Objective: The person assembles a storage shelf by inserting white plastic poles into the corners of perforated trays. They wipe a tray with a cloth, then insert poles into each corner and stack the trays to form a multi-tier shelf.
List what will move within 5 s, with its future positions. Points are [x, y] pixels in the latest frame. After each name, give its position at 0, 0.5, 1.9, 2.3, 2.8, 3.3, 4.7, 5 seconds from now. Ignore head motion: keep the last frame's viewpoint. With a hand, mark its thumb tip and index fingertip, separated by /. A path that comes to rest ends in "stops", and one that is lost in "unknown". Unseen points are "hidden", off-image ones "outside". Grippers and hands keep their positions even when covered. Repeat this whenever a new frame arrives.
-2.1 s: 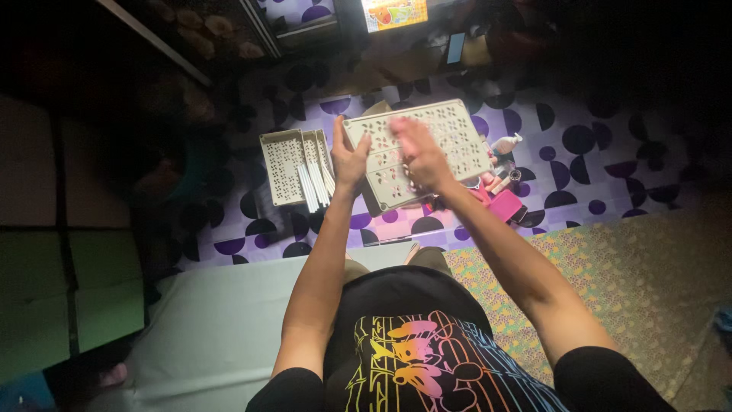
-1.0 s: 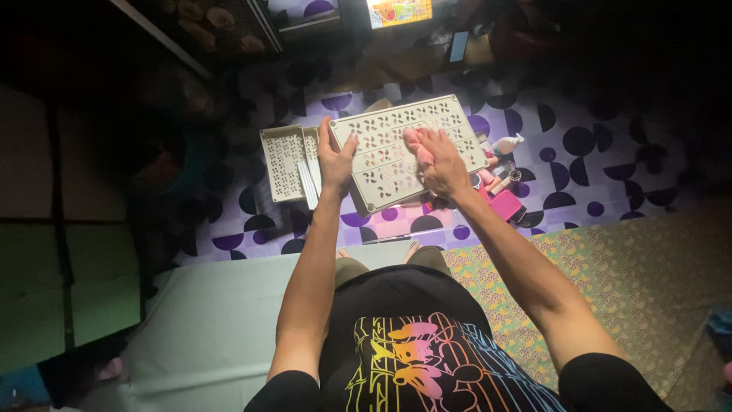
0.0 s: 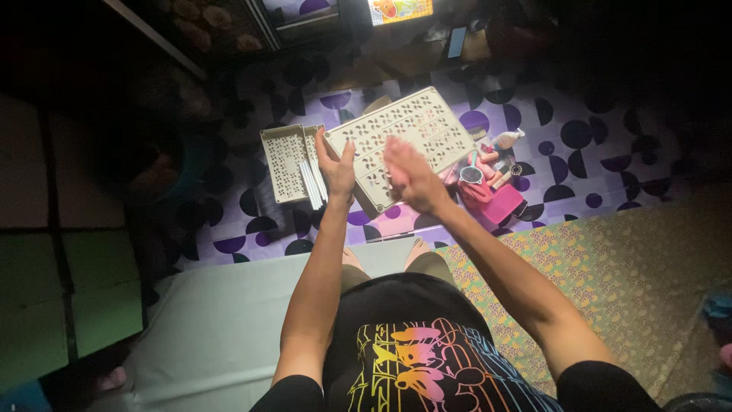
beige perforated tray: [399, 147] [405, 162] [381, 143] [344, 150] [298, 155] [266, 142] [259, 166] [262, 165]
pink cloth: [396, 158] [456, 137] [418, 163] [399, 166] [369, 174] [340, 162] [314, 181] [313, 181]
left hand: [351, 144]/[325, 128] [356, 146]/[332, 124] [380, 167]/[359, 158] [366, 185]/[359, 170] [329, 202]/[331, 188] [297, 191]/[303, 182] [290, 202]/[290, 202] [290, 202]/[289, 201]
right hand: [397, 172]/[387, 154] [454, 135]/[453, 123] [430, 157]/[426, 146] [411, 162]/[405, 156] [380, 169]/[375, 164] [349, 156]/[344, 154] [320, 178]/[317, 179] [319, 177]/[317, 178]

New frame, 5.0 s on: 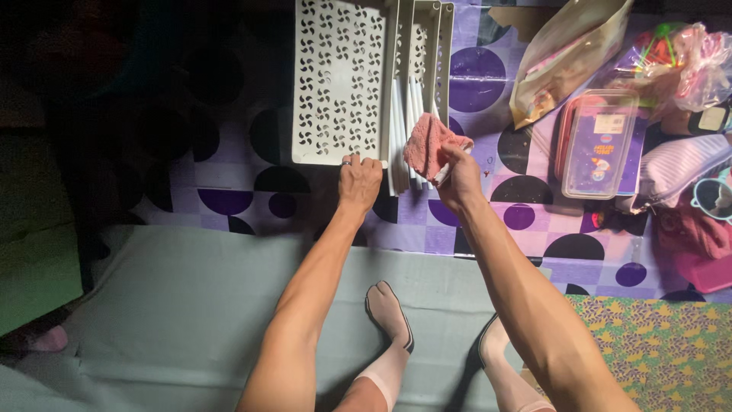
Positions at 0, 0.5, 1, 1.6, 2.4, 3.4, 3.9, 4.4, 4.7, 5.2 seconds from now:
beige perforated tray: [341, 80] [336, 81] [327, 97] stops
pink cloth: [432, 147] [434, 144] [444, 148] [480, 171] [401, 204] [316, 217] [314, 218] [324, 209] stops
left hand: [373, 169]/[372, 166] [367, 167]/[367, 160] [390, 167]/[388, 148] [466, 171]/[462, 166] [374, 219]/[374, 214] [280, 241]/[276, 239] [271, 215]/[281, 208] [271, 207]/[296, 182] [288, 198]/[306, 178] [258, 180]/[287, 163]
right hand: [448, 145]/[440, 142] [452, 142]/[444, 135] [464, 148]/[455, 145] [504, 177]/[504, 175] [432, 214]/[429, 215] [339, 239]/[340, 225] [326, 228]/[326, 204] [351, 219]/[342, 197] [404, 180]/[395, 168] [443, 144]/[443, 129]

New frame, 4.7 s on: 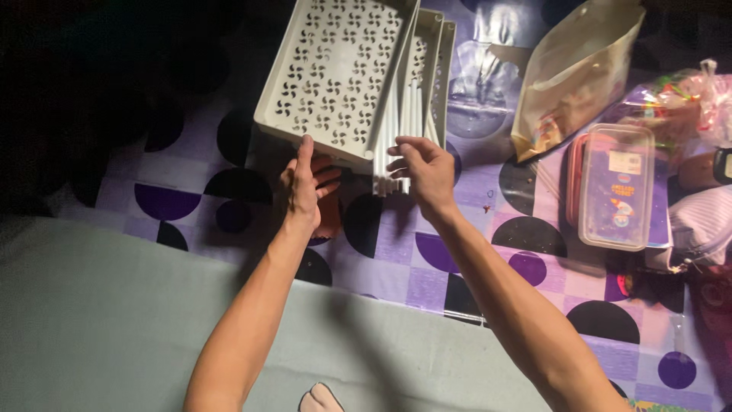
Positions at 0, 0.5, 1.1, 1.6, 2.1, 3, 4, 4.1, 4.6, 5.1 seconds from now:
beige perforated tray: [340, 69] [340, 69] [340, 69] [353, 58] [346, 58] [229, 100] [196, 173] [198, 173] [198, 174] [186, 179]
beige perforated tray: hidden hidden hidden [422, 49] [419, 55] [308, 90] hidden hidden hidden [231, 139]
beige perforated tray: [422, 66] [422, 66] [430, 60] [440, 60] [436, 51] [322, 83] [266, 142] [267, 142] [254, 139] [245, 154]
bunch of white poles: [387, 137] [387, 137] [387, 137] [403, 131] [403, 133] [317, 158] [286, 205] [288, 207] [286, 207] [258, 175]
bunch of white poles: [412, 120] [412, 120] [412, 120] [426, 129] [426, 125] [332, 150] [282, 193] [281, 194] [252, 191] [217, 203]
left hand: [305, 143]/[319, 153] [277, 152]/[302, 158] [295, 144]/[311, 133] [306, 131]/[307, 117] [296, 156]/[312, 129] [214, 192]/[223, 179] [214, 257]/[216, 246] [216, 258]/[218, 248] [224, 260]/[218, 251] [181, 260]/[189, 253]
right hand: [405, 146]/[397, 141] [437, 140]/[437, 134] [431, 130]/[429, 132] [444, 123]/[438, 134] [444, 123]/[442, 134] [353, 140]/[356, 147] [310, 188]/[312, 191] [309, 187]/[311, 189] [286, 181]/[290, 167] [254, 205]/[264, 209]

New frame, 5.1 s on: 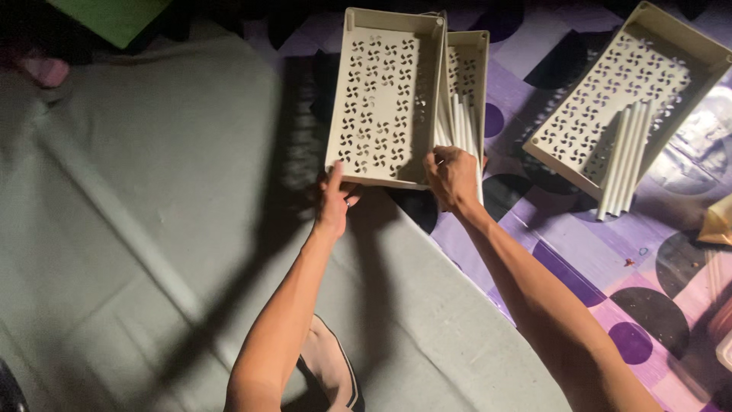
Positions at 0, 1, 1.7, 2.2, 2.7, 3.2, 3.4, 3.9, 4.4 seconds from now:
beige perforated tray: [384, 100] [287, 120] [277, 122] [268, 125] [269, 121] [264, 117] [267, 117] [261, 126] [261, 126]
beige perforated tray: [440, 80] [403, 99] [361, 100] [339, 108] [335, 110] [336, 118] stops
beige perforated tray: [464, 89] [464, 89] [464, 89] [464, 89] [464, 89] [464, 89] [444, 114] [439, 113] [443, 101]
bunch of white poles: [444, 128] [440, 154] [402, 155] [379, 159] [368, 162] [366, 170] stops
bunch of white poles: [463, 128] [463, 128] [463, 128] [463, 128] [463, 128] [463, 128] [444, 114] [456, 142] [469, 133]
left hand: [336, 170]/[341, 166] [273, 199]/[281, 188] [258, 197]/[267, 185] [243, 192]/[252, 183] [238, 182]/[245, 176] [235, 181]/[231, 183] [240, 181]/[226, 179] [318, 148]/[312, 136] [390, 146]/[384, 133]
right hand: [428, 155]/[432, 163] [455, 137]/[461, 138] [423, 142]/[423, 143] [401, 140]/[401, 146] [394, 147]/[393, 149] [421, 136]/[432, 123] [465, 148]/[494, 116] [479, 129]/[498, 125] [493, 125]/[492, 124]

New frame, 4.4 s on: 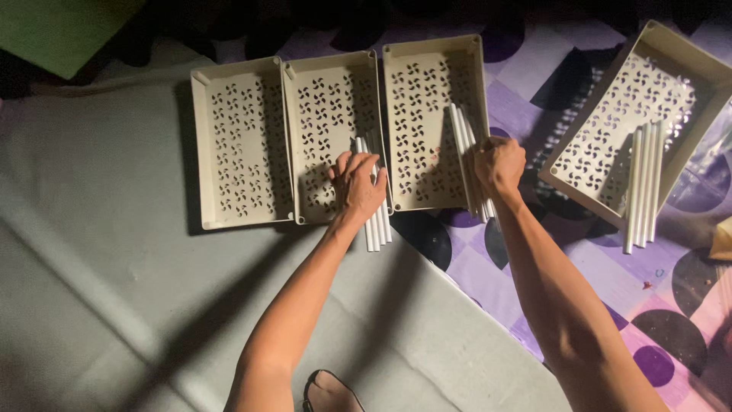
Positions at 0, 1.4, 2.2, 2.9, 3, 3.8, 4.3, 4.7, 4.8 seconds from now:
beige perforated tray: [436, 124] [428, 140] stops
beige perforated tray: [635, 120] [628, 112] [646, 166] [647, 217] [645, 219] [634, 203] stops
bunch of white poles: [644, 187] [647, 164] [666, 202] [647, 264] [649, 265] [624, 250] [619, 248] [602, 230] [599, 226]
left hand: [384, 173]/[377, 159] [533, 192]/[536, 173] [562, 235]/[570, 235] [559, 270]/[568, 272] [561, 276]/[568, 277] [591, 272]/[579, 268] [598, 268]/[582, 265] [597, 250]/[587, 250] [594, 240]/[588, 238]
right hand: [486, 146]/[484, 145] [575, 191]/[584, 175] [634, 237]/[645, 224] [655, 264]/[665, 254] [658, 264]/[665, 252] [653, 266]/[655, 255] [635, 273]/[636, 267] [621, 261]/[621, 266] [611, 252]/[609, 259]

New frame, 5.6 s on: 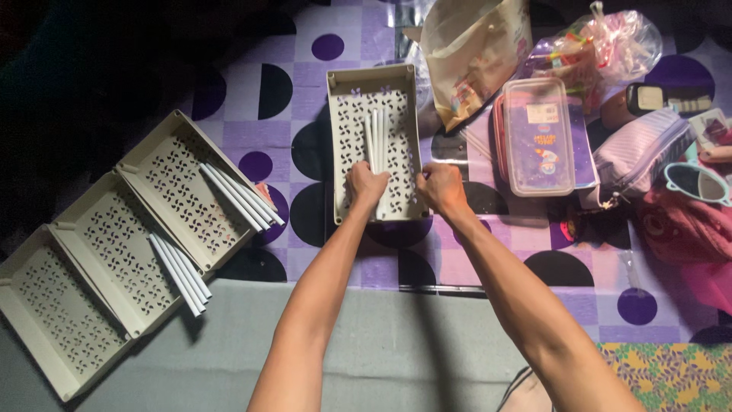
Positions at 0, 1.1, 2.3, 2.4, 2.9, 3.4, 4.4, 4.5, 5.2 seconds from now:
beige perforated tray: [376, 143] [379, 147] [379, 147] [379, 147] [383, 149] [359, 139] [355, 137] [354, 133] [349, 128]
single white pole: hidden hidden [384, 131] [388, 143] [384, 142] [358, 136] [363, 149] [364, 150] [368, 156]
left hand: [388, 174]/[376, 173] [373, 182]/[366, 179] [399, 167]/[398, 175] [399, 166]/[398, 172] [400, 175]/[400, 164] [373, 171]/[371, 151] [383, 186]/[382, 172] stops
right hand: [418, 175]/[422, 173] [393, 188]/[399, 192] [398, 180]/[402, 177] [408, 175]/[411, 172] [428, 183]/[434, 183] [405, 177]/[402, 180] [401, 187]/[395, 191] [402, 183]/[394, 187] [400, 189]/[391, 188]

